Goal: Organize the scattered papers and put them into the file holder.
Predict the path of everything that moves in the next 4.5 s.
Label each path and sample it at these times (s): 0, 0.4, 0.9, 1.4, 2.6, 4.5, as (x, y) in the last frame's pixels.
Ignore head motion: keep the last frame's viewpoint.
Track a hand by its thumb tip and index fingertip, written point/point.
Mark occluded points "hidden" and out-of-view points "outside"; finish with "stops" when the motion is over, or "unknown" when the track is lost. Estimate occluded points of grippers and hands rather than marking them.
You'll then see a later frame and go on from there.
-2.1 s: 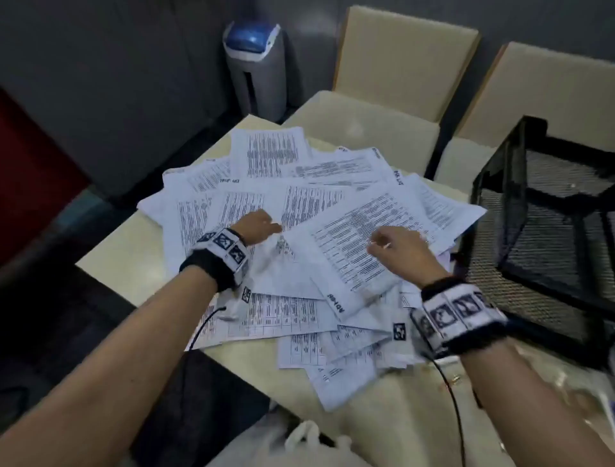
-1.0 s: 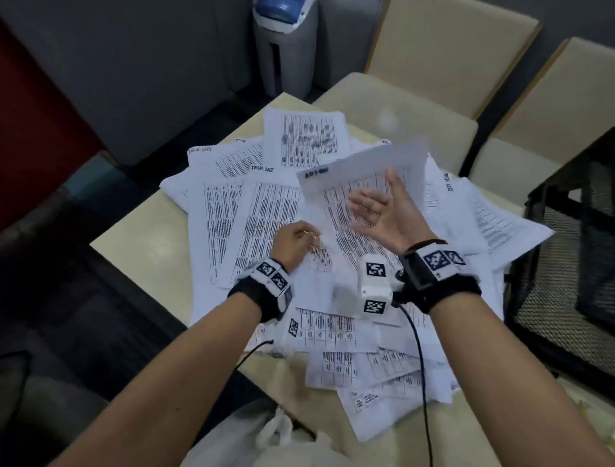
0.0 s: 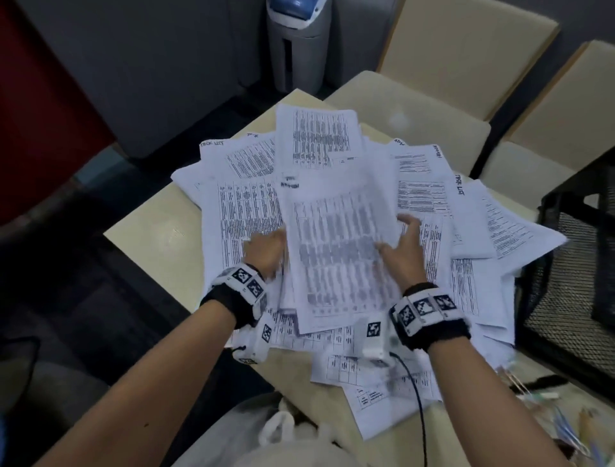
stack of printed sheets headed ADMIN: (338, 246) (368, 268) (429, 161) (328, 256) outside outside
left hand: (286, 226)/(278, 247) (279, 265)/(229, 245) (288, 276)/(250, 257) (301, 262)/(279, 261) outside (292, 180)/(266, 171)
right hand: (384, 244)/(397, 222) (416, 281)/(421, 270) (465, 211)/(505, 190) (375, 260)/(377, 244) outside (441, 228)/(442, 226)

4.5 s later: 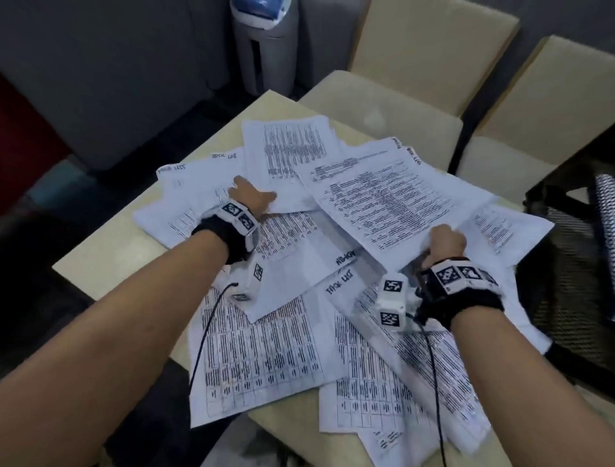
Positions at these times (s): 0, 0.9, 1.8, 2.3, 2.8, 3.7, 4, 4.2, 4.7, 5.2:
stack of printed sheets headed TASK LIST: (389, 202) (296, 241) (423, 177) (424, 211) (418, 212) outside outside outside stops
stack of printed sheets headed ADMIN: hidden hidden hidden hidden hidden (463, 245) (463, 245) (463, 245) (435, 257) (366, 287)
left hand: (273, 191)/(242, 182) (238, 210)/(195, 218) (367, 176)/(314, 133) (412, 215)/(390, 154) (405, 231)/(391, 192) outside outside outside (359, 294)/(332, 300) (294, 208)/(306, 226)
right hand: (433, 232)/(433, 229) (341, 216)/(351, 209) (468, 220)/(503, 193) (499, 231)/(519, 203) (480, 252)/(508, 219) outside outside outside (416, 340)/(414, 277) (384, 350)/(381, 346)

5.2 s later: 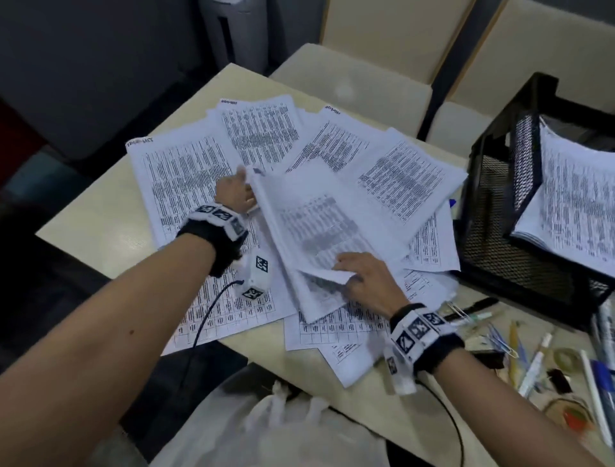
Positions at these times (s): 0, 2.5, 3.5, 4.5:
stack of printed sheets headed ADMIN: (317, 231) (372, 108) (283, 192) (396, 149)
left hand: (249, 165)/(259, 180) (210, 143)/(249, 170) (234, 168)/(223, 194) (372, 125)/(376, 118)
right hand: (331, 279)/(330, 278) (414, 124)/(431, 103) (320, 187)/(318, 172) (476, 135)/(489, 133)

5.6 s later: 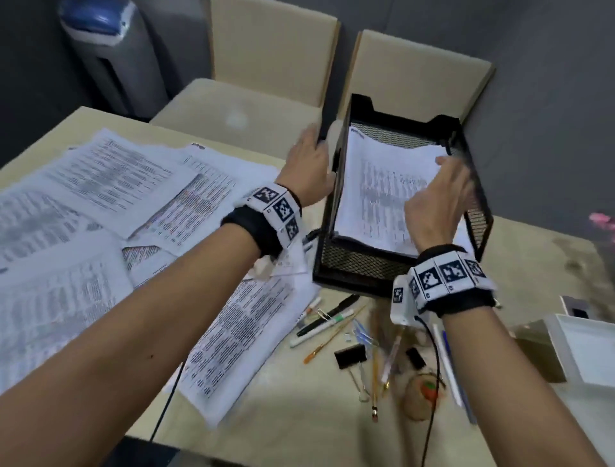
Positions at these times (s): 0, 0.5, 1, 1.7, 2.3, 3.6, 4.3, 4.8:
stack of printed sheets headed ADMIN: (115, 181) (118, 176) (174, 195) (185, 191) (171, 244) (180, 244) (191, 105) (170, 180)
left hand: (329, 171)/(320, 143) (140, 230)/(119, 208) (120, 234)/(141, 224) (96, 258)/(96, 251) (156, 174)/(154, 160) (131, 240)/(126, 243) (90, 132)/(95, 120) (87, 137)/(106, 132)
right hand: (428, 199)/(439, 161) (207, 210)/(212, 210) (189, 189)/(218, 198) (205, 233)/(206, 227) (198, 243)/(202, 243) (202, 248)/(207, 238) (211, 160)/(227, 151) (188, 172)/(210, 159)

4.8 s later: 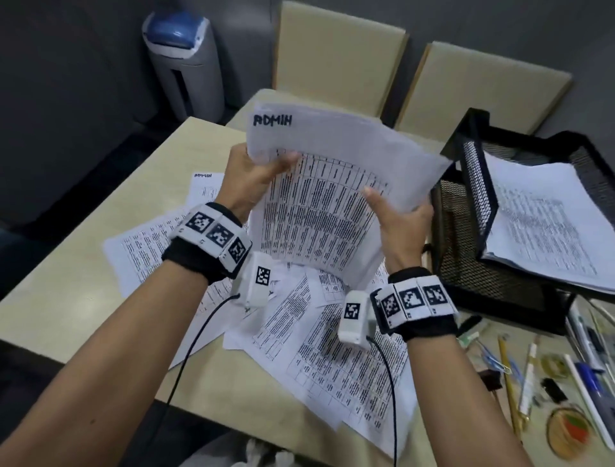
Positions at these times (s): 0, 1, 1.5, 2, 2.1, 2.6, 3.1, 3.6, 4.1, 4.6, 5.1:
stack of printed sheets headed ADMIN: (327, 193) (475, 278) (487, 276) stops
stack of printed sheets headed TASK LIST: hidden (345, 235) (345, 235) (347, 240) (347, 239) (380, 138) (242, 240) (253, 214) (351, 253) (294, 263) (282, 142)
left hand: (306, 153)/(296, 146) (446, 262)/(434, 251) (444, 255)/(424, 239) (285, 272)/(256, 250) (289, 280)/(264, 253) (228, 257)/(205, 246) (221, 239)/(189, 264) (222, 240)/(224, 242) (263, 277)/(251, 290) (269, 272)/(244, 273) (229, 134)/(226, 144)
right hand: (363, 187)/(388, 175) (532, 317)/(528, 311) (566, 315)/(579, 311) (390, 274)/(400, 256) (386, 273)/(406, 251) (431, 194)/(432, 178) (280, 272)/(290, 246) (293, 254)/(291, 250) (399, 298)/(396, 283) (326, 307)/(332, 292) (343, 291)/(350, 281)

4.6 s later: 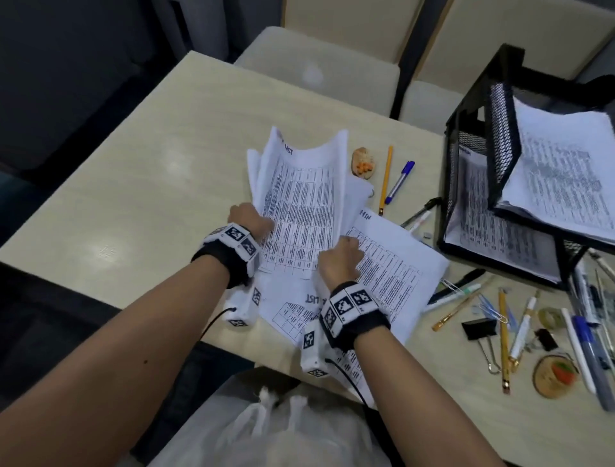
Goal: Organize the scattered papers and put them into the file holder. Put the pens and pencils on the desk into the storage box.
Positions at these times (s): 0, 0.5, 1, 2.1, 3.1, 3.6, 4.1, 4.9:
stack of printed sheets headed TASK LIST: (300, 210) (292, 69) (344, 244) (356, 185) (523, 250) (498, 239) stops
white pen: hidden hidden hidden hidden hidden hidden (403, 301) (381, 221)
left hand: (275, 218)/(250, 219) (234, 55)/(230, 66) (302, 233)/(296, 232) (346, 171)/(331, 145) (482, 220)/(469, 216) (461, 214)/(452, 209) (345, 215)/(354, 220) (395, 197)/(392, 220)
right hand: (331, 253)/(337, 240) (348, 238)/(356, 230) (396, 276)/(422, 281) (420, 210)/(430, 180) (579, 269)/(575, 269) (583, 266)/(589, 263) (408, 230)/(406, 222) (390, 252)/(397, 231)

